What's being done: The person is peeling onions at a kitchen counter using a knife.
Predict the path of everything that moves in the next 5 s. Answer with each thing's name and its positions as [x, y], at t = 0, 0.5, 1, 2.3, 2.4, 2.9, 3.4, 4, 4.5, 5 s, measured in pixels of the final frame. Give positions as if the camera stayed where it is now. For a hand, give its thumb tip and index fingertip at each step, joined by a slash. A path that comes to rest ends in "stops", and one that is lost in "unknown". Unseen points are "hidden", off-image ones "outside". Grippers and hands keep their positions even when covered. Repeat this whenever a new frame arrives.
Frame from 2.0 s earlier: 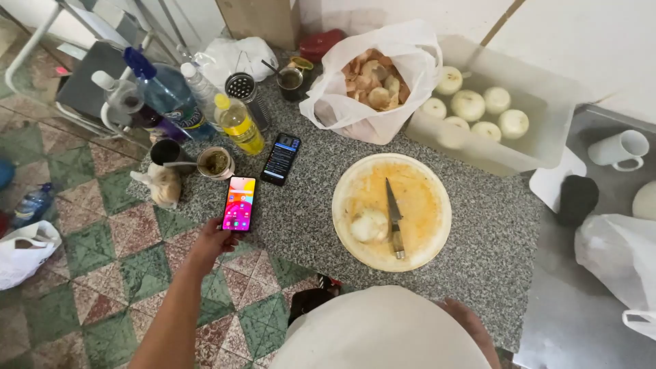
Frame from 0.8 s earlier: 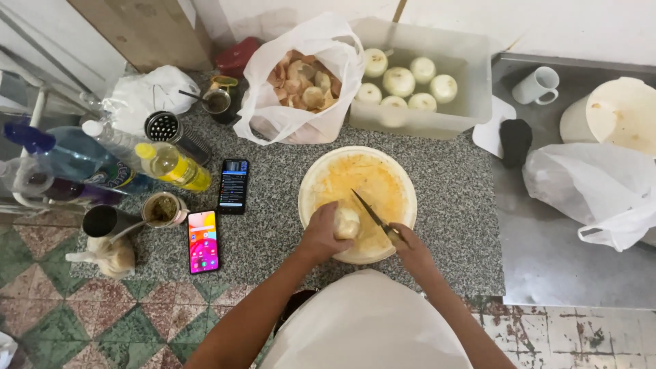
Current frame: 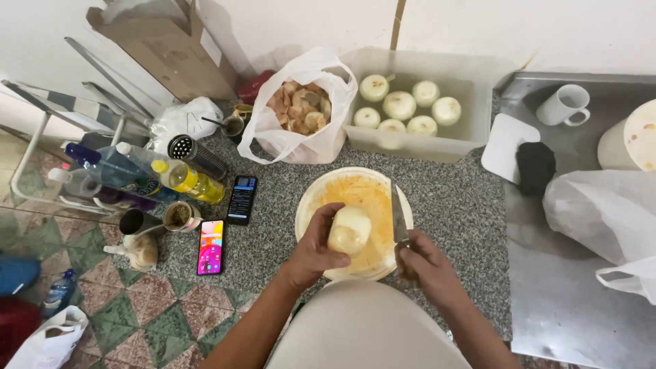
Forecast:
kitchen knife: [400, 230] [397, 210] [403, 193] [398, 226] [397, 227] [398, 224] [389, 246] [396, 221] [394, 206] [388, 197]
pale peeled onion: [350, 231] [370, 219] [372, 230] [372, 232] [372, 232] [373, 227] [372, 219] [360, 218] [381, 232] [396, 218]
left hand: [348, 262]/[342, 208] [359, 218]/[361, 195] [357, 224]/[364, 208] [383, 261]/[373, 205] [383, 262]/[374, 205] [385, 256]/[366, 203] [384, 249]/[361, 205] [337, 216]/[342, 212] [359, 219]/[364, 219] [339, 206]/[339, 208]
right hand: [402, 250]/[396, 250] [390, 233]/[387, 211] [401, 214]/[395, 205] [396, 238]/[391, 244] [396, 237]/[392, 245] [394, 232]/[396, 253] [378, 249]/[398, 261] [408, 238]/[401, 221] [369, 254]/[380, 213] [383, 236]/[406, 205]

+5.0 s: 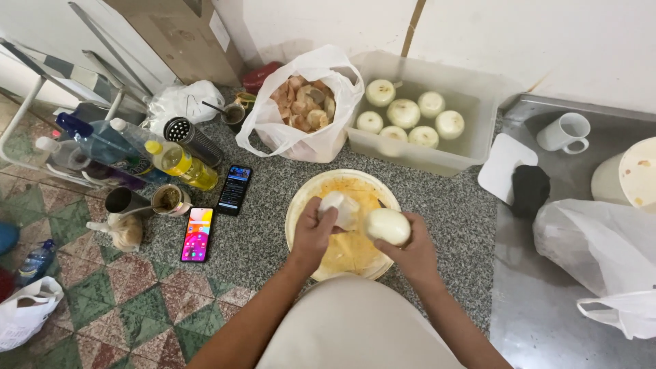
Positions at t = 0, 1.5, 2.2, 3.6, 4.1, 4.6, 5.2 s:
kitchen knife: [382, 205] [371, 228] [400, 232] [309, 237] [314, 237] [338, 226] [309, 226]
pale peeled onion: [387, 227] [333, 210] [295, 225] [284, 223] [274, 212] [283, 214] [282, 219]
left hand: [333, 209]/[332, 211] [323, 229]/[327, 187] [282, 231]/[292, 201] [284, 252]/[286, 198] [275, 235]/[275, 191] [259, 208]/[278, 198] [275, 239]/[281, 198]
right hand: [373, 244]/[399, 216] [363, 239]/[350, 215] [403, 255]/[410, 236] [299, 240]/[316, 255] [306, 241]/[315, 259] [328, 234]/[336, 248] [292, 238]/[310, 241]

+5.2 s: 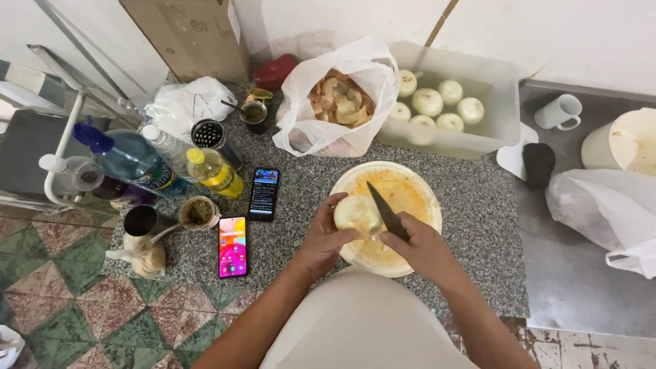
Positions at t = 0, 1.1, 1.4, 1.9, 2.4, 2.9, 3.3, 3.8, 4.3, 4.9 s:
kitchen knife: [391, 219] [384, 225] [388, 217] [375, 224] [388, 229] [392, 210] [391, 208] [389, 224] [386, 234] [388, 228]
pale peeled onion: [357, 216] [358, 215] [358, 214] [355, 209] [346, 207] [357, 210] [360, 220] stops
left hand: [358, 237]/[347, 195] [367, 239]/[348, 194] [366, 237]/[346, 194] [360, 222]/[340, 195] [336, 204]/[330, 198] [346, 209]/[349, 207] [362, 247]/[351, 194] [361, 257]/[352, 197] [361, 262]/[359, 196] [364, 258]/[360, 199]
right hand: [380, 233]/[389, 234] [376, 235]/[392, 239] [375, 235]/[395, 230] [370, 232]/[386, 233] [377, 242]/[390, 242] [382, 230]/[384, 214] [379, 233]/[381, 214] [378, 241]/[391, 240] [377, 243]/[395, 249] [381, 238]/[395, 247]

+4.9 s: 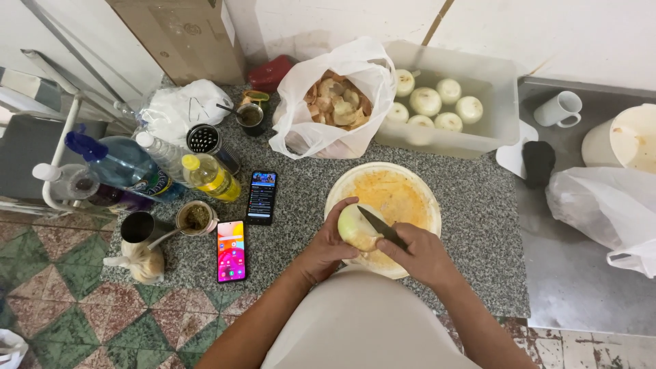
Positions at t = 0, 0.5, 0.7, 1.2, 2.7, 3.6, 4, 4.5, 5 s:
kitchen knife: [386, 231] [389, 229] [391, 229] [384, 223] [384, 222] [461, 250] [502, 273] [515, 263] [486, 238]
pale peeled onion: [360, 227] [357, 223] [345, 214] [351, 220] [349, 218] [386, 165] [389, 149] [392, 132] [394, 119]
left hand: [362, 262]/[358, 202] [363, 245]/[349, 200] [352, 233]/[333, 196] [357, 238]/[340, 199] [360, 237]/[331, 206] [400, 181]/[385, 145] [424, 117]/[429, 87] [420, 127]/[427, 117] [386, 258]/[360, 226]
right hand: [379, 241]/[393, 250] [380, 235]/[395, 249] [384, 234]/[394, 248] [375, 240]/[385, 243] [375, 235]/[379, 242] [448, 262]/[447, 259] [492, 285]/[487, 279] [506, 276]/[503, 275] [484, 255]/[484, 256]

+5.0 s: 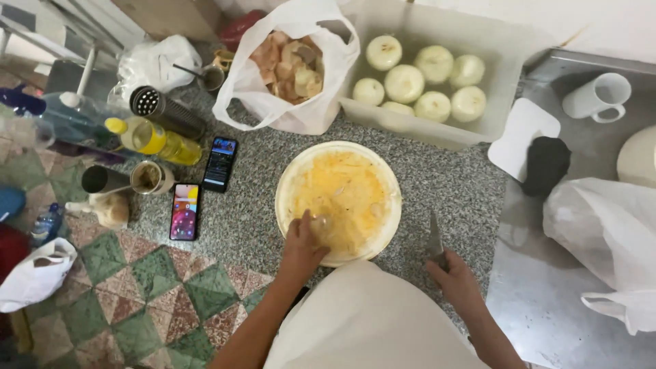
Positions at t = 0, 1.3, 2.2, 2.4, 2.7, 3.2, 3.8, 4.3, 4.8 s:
kitchen knife: [437, 246] [437, 266] [441, 286] [438, 287] [421, 282] [400, 274] [393, 282] [402, 283] [408, 284]
bunch of onion peel scraps: [319, 224] [379, 214] [296, 67] [294, 73] hidden hidden hidden hidden hidden
left hand: [326, 246]/[305, 210] [379, 216]/[387, 212] [307, 83]/[296, 45] [301, 66]/[302, 48] [288, 68]/[302, 41] [332, 219]/[341, 220] [281, 79]/[294, 69] [296, 59]/[286, 34] [282, 57]/[283, 42]
right hand: [429, 264]/[430, 265] [439, 288]/[439, 262] [435, 309]/[447, 287] [431, 311]/[445, 287] [418, 307]/[426, 283] [397, 298]/[406, 276] [387, 305]/[401, 284] unknown

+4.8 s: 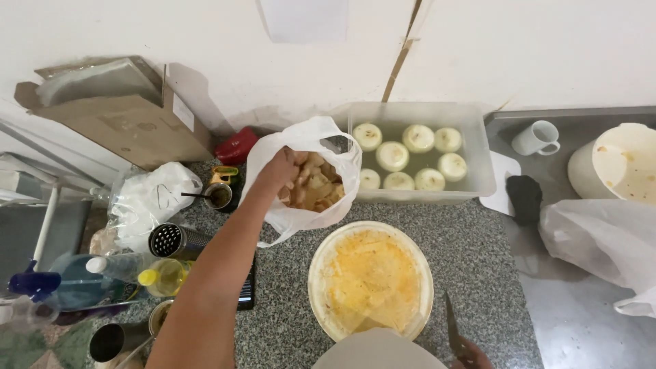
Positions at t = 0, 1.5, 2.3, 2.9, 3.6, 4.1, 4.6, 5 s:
kitchen knife: [455, 336] [457, 338] [451, 330] [449, 328] [458, 304] [420, 273] [412, 273] [434, 267]
brown unpeeled onion: hidden hidden [295, 158] [286, 168] [289, 186] [376, 256] [389, 286] [410, 280]
left hand: [292, 161]/[286, 148] [308, 159]/[301, 161] [307, 170]/[284, 164] [280, 171]/[278, 155] [282, 188]/[284, 172] [374, 283]/[362, 243] [376, 262]/[370, 277] [386, 271]/[379, 286]
right hand: [453, 362]/[461, 338] [457, 363]/[463, 341] [451, 355]/[456, 333] [447, 356]/[451, 336] [444, 321]/[442, 311] [412, 288]/[405, 265] [404, 289]/[408, 290] [429, 286]/[422, 289]

